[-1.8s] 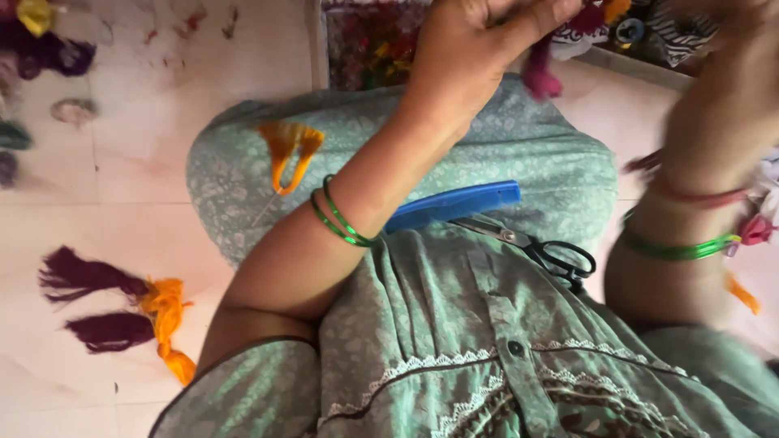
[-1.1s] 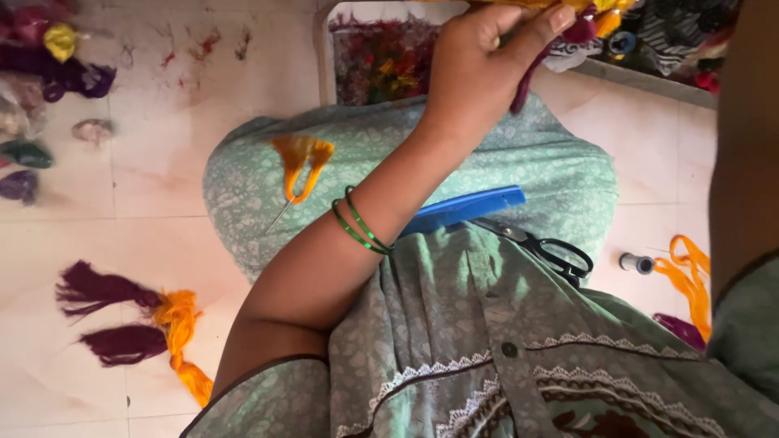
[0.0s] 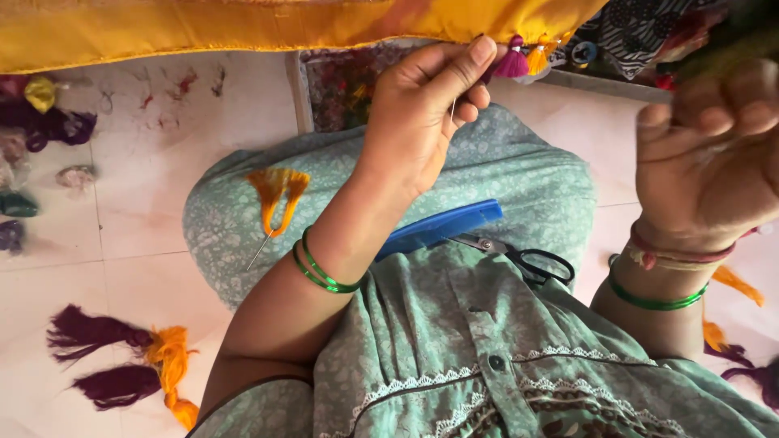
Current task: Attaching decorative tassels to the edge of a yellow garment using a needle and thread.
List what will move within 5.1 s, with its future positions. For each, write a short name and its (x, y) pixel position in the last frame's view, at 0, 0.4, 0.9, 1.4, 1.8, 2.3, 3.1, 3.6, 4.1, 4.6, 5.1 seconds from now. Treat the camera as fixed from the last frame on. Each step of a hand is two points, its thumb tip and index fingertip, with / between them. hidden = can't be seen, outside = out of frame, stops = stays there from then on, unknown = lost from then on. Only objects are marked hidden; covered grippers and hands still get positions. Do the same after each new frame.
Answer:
yellow garment: (304, 24) (302, 29) (292, 34) (291, 28) (292, 28) (285, 31) (292, 42) (385, 23) (319, 25) (365, 22) (263, 28)
purple thread bundle on a needle: (489, 69) (494, 96) (485, 88) (477, 80) (474, 79) (472, 77) hidden hidden (442, 118) (409, 88) (445, 69)
thin white thread: (453, 107) (466, 125) (421, 88) (470, 107) (472, 120) (478, 124) hidden hidden hidden hidden hidden
left hand: (480, 49)/(496, 59) (499, 64)/(510, 84) (480, 75)/(498, 75) (477, 48)/(491, 56) (472, 47)/(486, 54) (471, 44)/(484, 58) (467, 67)/(478, 65) (426, 45)/(424, 31) (464, 60)/(471, 58) (460, 64)/(457, 64) (459, 52)/(460, 39)
right hand: outside/(744, 130) (645, 126)/(649, 125) (478, 157)/(458, 89) (527, 144)/(546, 135) (557, 168)/(581, 152) (549, 147)/(544, 131) (477, 38)/(468, 27) (462, 24)/(468, 19) (487, 63)/(490, 46) (517, 62)/(491, 60) (488, 5)/(504, 5)

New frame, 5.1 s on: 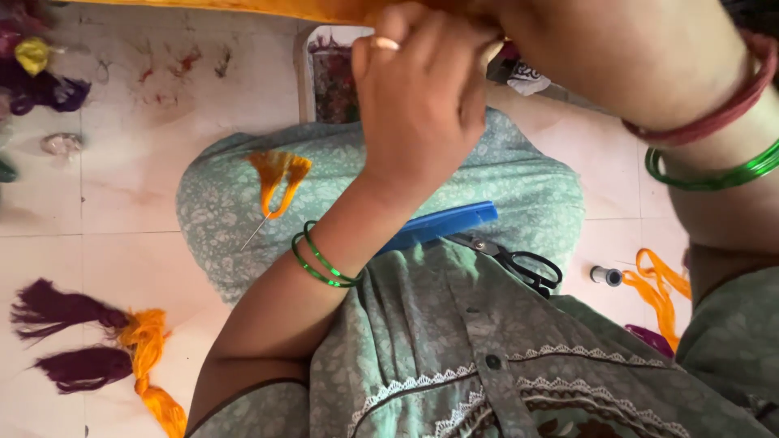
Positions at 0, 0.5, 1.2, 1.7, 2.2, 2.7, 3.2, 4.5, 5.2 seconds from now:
yellow garment: (292, 7) (308, 18) (320, 23) (314, 22) (313, 21) (315, 25) (320, 25) (321, 21) (332, 8)
purple thread bundle on a needle: (467, 67) (502, 52) (475, 105) (462, 79) (465, 94) (443, 107) (492, 63) stops
thin white thread: hidden hidden hidden (465, 55) (467, 57) (477, 62) (487, 68) hidden (508, 74)
left hand: (486, 51)/(489, 38) (490, 63)/(488, 54) (491, 68)/(479, 67) (440, 45)/(456, 49) (451, 59)/(443, 47) (488, 81)/(478, 77) (479, 90)/(488, 74) (490, 103)/(487, 101) (496, 135)/(490, 118)
right hand: (515, 9)/(529, 10) (511, 49)/(515, 44) (502, 48)/(506, 52) (497, 50)/(501, 56) (491, 56)/(501, 64) (494, 57)/(506, 55) (520, 88)/(525, 83) (562, 55)/(555, 51) (520, 83)/(529, 79)

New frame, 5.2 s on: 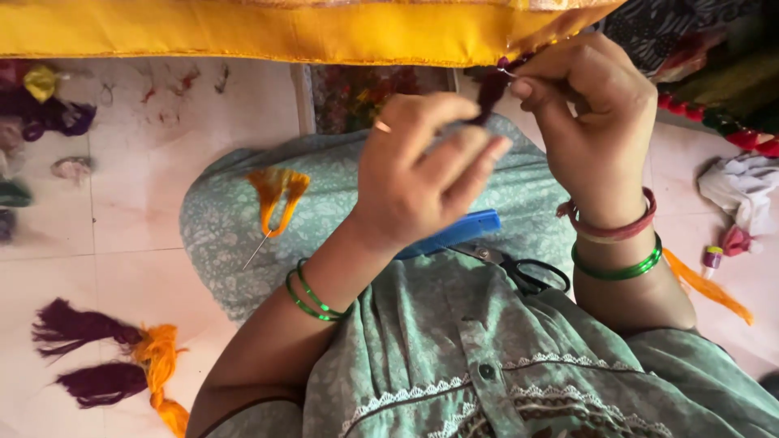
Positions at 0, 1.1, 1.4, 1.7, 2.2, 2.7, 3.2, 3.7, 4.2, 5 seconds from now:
black-handled scissors: (509, 262) (509, 262) (509, 262) (509, 262) (509, 262) (509, 262) (509, 262) (509, 262) (509, 262) (493, 266)
thin white thread: (506, 73) (505, 71) (520, 78) (517, 47) (514, 64) (511, 81) (512, 99) (503, 78) (487, 80) (457, 77)
left hand: (494, 137)/(486, 119) (487, 50)/(461, 56) (508, 86)/(506, 69) (492, 77)/(483, 74) (487, 81)/(479, 69) (510, 93)/(493, 89) (507, 110)/(499, 94) (468, 56)/(457, 68) (459, 98)/(453, 96) (452, 95)/(446, 91)
right hand: (520, 81)/(528, 78) (545, 85)/(522, 76) (523, 97)/(534, 91) (517, 65)/(541, 13) (526, 71)/(510, 60) (539, 85)/(542, 79) (503, 119)/(535, 83) (553, 68)/(577, 76) (503, 101)/(509, 102) (531, 315)/(516, 280)

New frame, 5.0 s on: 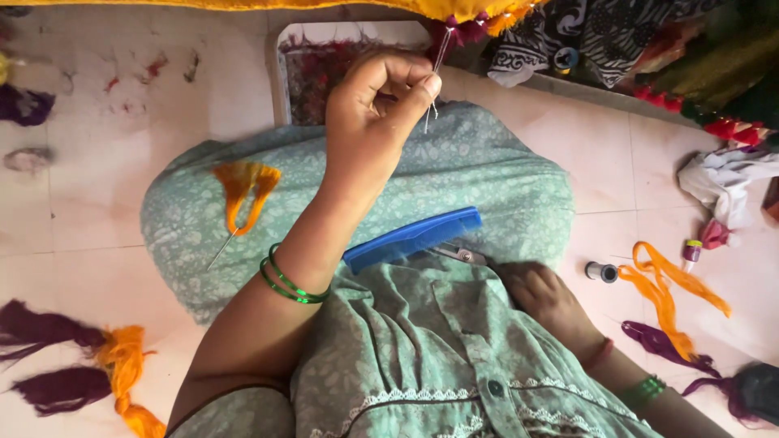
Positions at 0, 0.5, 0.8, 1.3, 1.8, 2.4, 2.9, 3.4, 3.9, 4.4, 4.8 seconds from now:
yellow garment: (365, 5) (365, 5) (365, 5) (365, 5) (365, 5) (365, 5) (365, 5) (365, 5) (365, 5) outside outside
black-handled scissors: (477, 259) (540, 278) (546, 190) (544, 157) (612, 107) (561, 61) (543, 67) (529, 229) (479, 255) stops
purple thread bundle on a needle: (438, 49) (419, 107) (407, 112) (390, 118) (427, 59) (425, 56) (416, 59) (373, 189) (429, 209) (468, 117) (532, 149)
thin white thread: (438, 67) (437, 15) (430, 35) (411, 35) hidden hidden hidden hidden hidden hidden hidden
left hand: (434, 85)/(427, 82) (425, 29)/(420, 28) (411, 44)/(407, 48) (398, 47)/(395, 39) (444, 17)/(456, 11) (444, 39)/(457, 38) (437, 44)/(448, 42) (379, 186)/(388, 188) (438, 176)/(456, 176) (465, 64)/(462, 14) (491, 49)/(508, 39)
right hand: (515, 306)/(500, 272) (561, 309)/(549, 292) (566, 261)/(565, 246) (559, 224)/(573, 213) (620, 193)/(657, 150) (584, 156)/(644, 95) (569, 157)/(629, 105) (551, 268)/(557, 239) (426, 234)/(416, 219) (508, 122)/(502, 110) (556, 134)/(577, 105)

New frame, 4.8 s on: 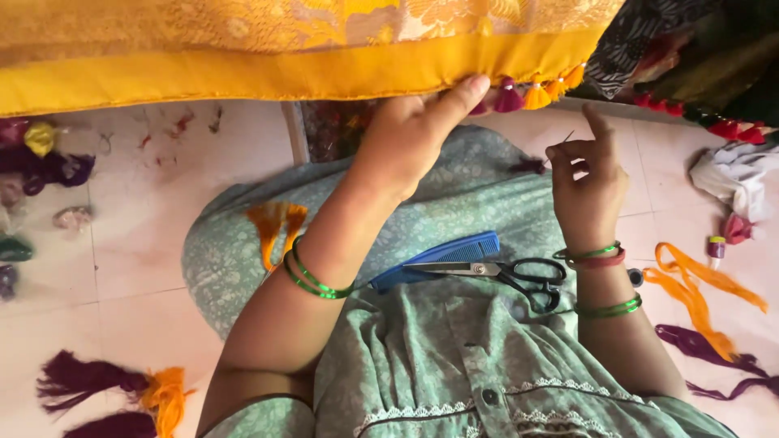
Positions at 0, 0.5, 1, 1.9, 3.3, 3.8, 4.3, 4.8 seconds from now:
yellow garment: (310, 49) (300, 48) (311, 52) (302, 65) (110, 87) stops
blue comb: (436, 257) (436, 257) (436, 257) (436, 257) (436, 257) (436, 257) (419, 268) (427, 267)
purple thread bundle on a needle: (528, 167) (467, 159) (481, 175) (491, 187) (492, 200) (478, 196) (395, 247) (237, 243)
left hand: (475, 81)/(492, 69) (509, 68)/(507, 60) (493, 88)/(495, 82) (446, 87)/(468, 97) (425, 233)/(418, 229) (482, 212)/(487, 200) (371, 240)/(380, 234) (223, 244)/(225, 232)
right hand: (553, 148)/(571, 120) (509, 150)/(516, 145) (547, 112)/(525, 101) (528, 173)/(537, 159) (651, 129)/(638, 133) (493, 197)/(501, 188) (449, 252)/(444, 239) (459, 244)/(449, 223)

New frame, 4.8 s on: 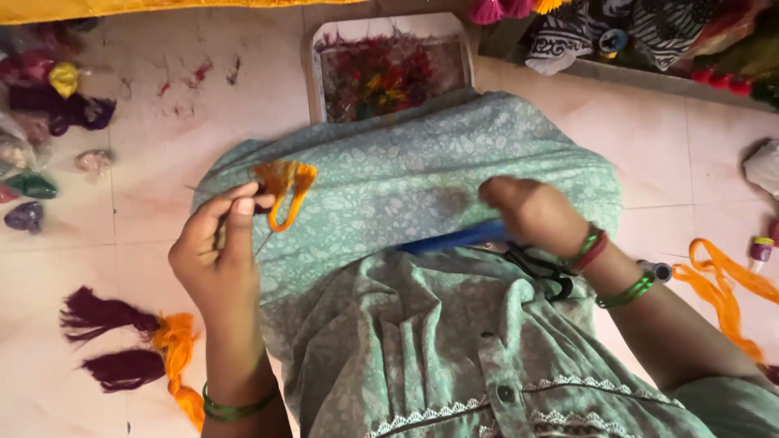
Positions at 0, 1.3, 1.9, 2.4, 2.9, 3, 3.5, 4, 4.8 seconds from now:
blue comb: (453, 237) (437, 152) (553, 79) (623, 112) (579, 134) (551, 148) (535, 151) (520, 147) (478, 234)
purple thread bundle on a needle: (260, 197) (281, 197) (338, 179) (530, 106) (482, 169) (481, 175) (466, 178) (455, 180) (399, 172)
left hand: (246, 196)/(248, 184) (261, 191)/(265, 180) (334, 164)/(336, 154) (512, 119)/(514, 110) (448, 193)/(451, 191) (445, 197)/(447, 196) (424, 203)/(425, 202) (416, 208)/(418, 206) (425, 184)/(429, 175)
right hand: (491, 216)/(482, 192) (516, 178)/(509, 162) (586, 127)/(583, 117) (617, 176)/(619, 177) (576, 187)/(580, 193) (570, 197)/(577, 200) (561, 195)/(572, 198) (553, 199)/(558, 197) (525, 221)/(522, 187)

